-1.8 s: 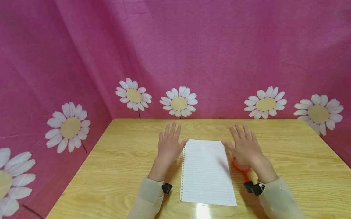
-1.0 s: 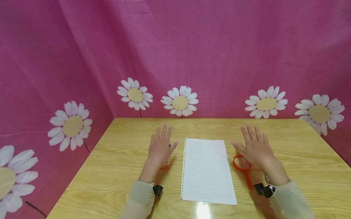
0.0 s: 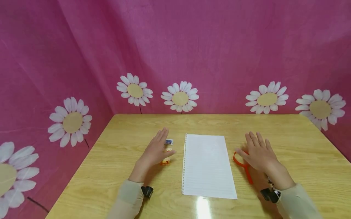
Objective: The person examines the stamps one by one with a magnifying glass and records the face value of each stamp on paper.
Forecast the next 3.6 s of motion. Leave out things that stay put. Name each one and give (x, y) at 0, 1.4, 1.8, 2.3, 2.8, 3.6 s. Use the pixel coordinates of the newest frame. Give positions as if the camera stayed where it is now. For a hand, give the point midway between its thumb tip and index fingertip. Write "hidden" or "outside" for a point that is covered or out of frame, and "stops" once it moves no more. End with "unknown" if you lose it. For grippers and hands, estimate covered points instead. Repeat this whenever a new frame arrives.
left hand: (174, 139) (170, 154) (168, 158) stops
right hand: (240, 140) (243, 159) (244, 162) (245, 171) (247, 175) (247, 171)

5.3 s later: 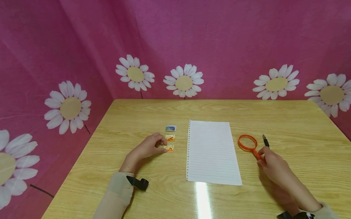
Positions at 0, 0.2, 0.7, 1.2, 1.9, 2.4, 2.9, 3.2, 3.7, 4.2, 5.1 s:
red magnifying glass: (251, 147) (250, 143) (249, 141) (245, 142) (234, 144) (228, 145) (223, 145) (220, 145) (215, 146) (207, 146) (194, 149)
right hand: (257, 156) (256, 152) (255, 149) (249, 150) (243, 153) (237, 153) (233, 153) (232, 154) (227, 153) (219, 153) (207, 154)

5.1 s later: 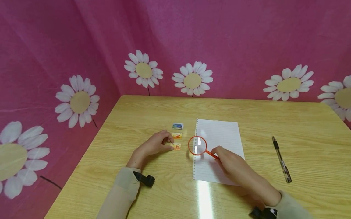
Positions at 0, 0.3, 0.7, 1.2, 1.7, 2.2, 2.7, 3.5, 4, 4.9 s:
red magnifying glass: (202, 148) (197, 149) (192, 149) (187, 149) (183, 148) (183, 148) (182, 148) (184, 148) (187, 148) (196, 148)
right hand: (215, 154) (211, 154) (206, 154) (200, 154) (197, 153) (196, 152) (196, 153) (197, 153) (200, 153) (209, 154)

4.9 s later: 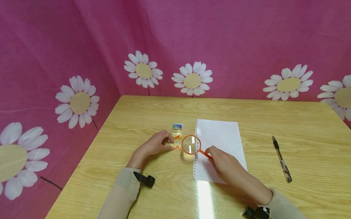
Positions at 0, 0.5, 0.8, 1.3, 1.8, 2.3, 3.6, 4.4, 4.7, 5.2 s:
red magnifying glass: (196, 148) (201, 147) (206, 147) (211, 147) (217, 148) (223, 147) (242, 147) (252, 148) (255, 148) (257, 146)
right hand: (209, 154) (214, 154) (218, 154) (222, 155) (229, 156) (235, 156) (252, 157) (258, 158) (261, 157) (264, 157)

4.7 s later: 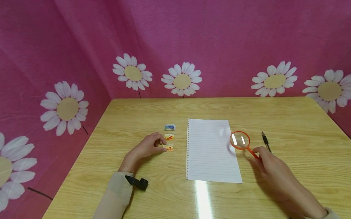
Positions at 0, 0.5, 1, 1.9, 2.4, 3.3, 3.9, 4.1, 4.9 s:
left hand: (169, 146) (168, 146) (168, 146) (168, 146) (168, 146) (169, 146) (170, 145) (172, 146) (180, 152)
right hand: (251, 153) (253, 153) (255, 152) (253, 155) (252, 158) (250, 164) (249, 159) (249, 158) (258, 147)

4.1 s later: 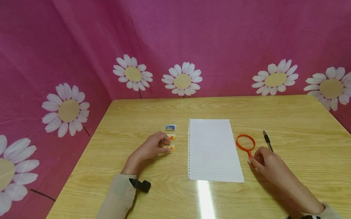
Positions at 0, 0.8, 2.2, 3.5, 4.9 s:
black pen: (271, 148) (271, 148) (271, 148) (283, 152) (298, 125)
left hand: (173, 146) (181, 152) (191, 167) stops
right hand: (251, 157) (259, 146) (263, 137) (265, 137) (271, 129)

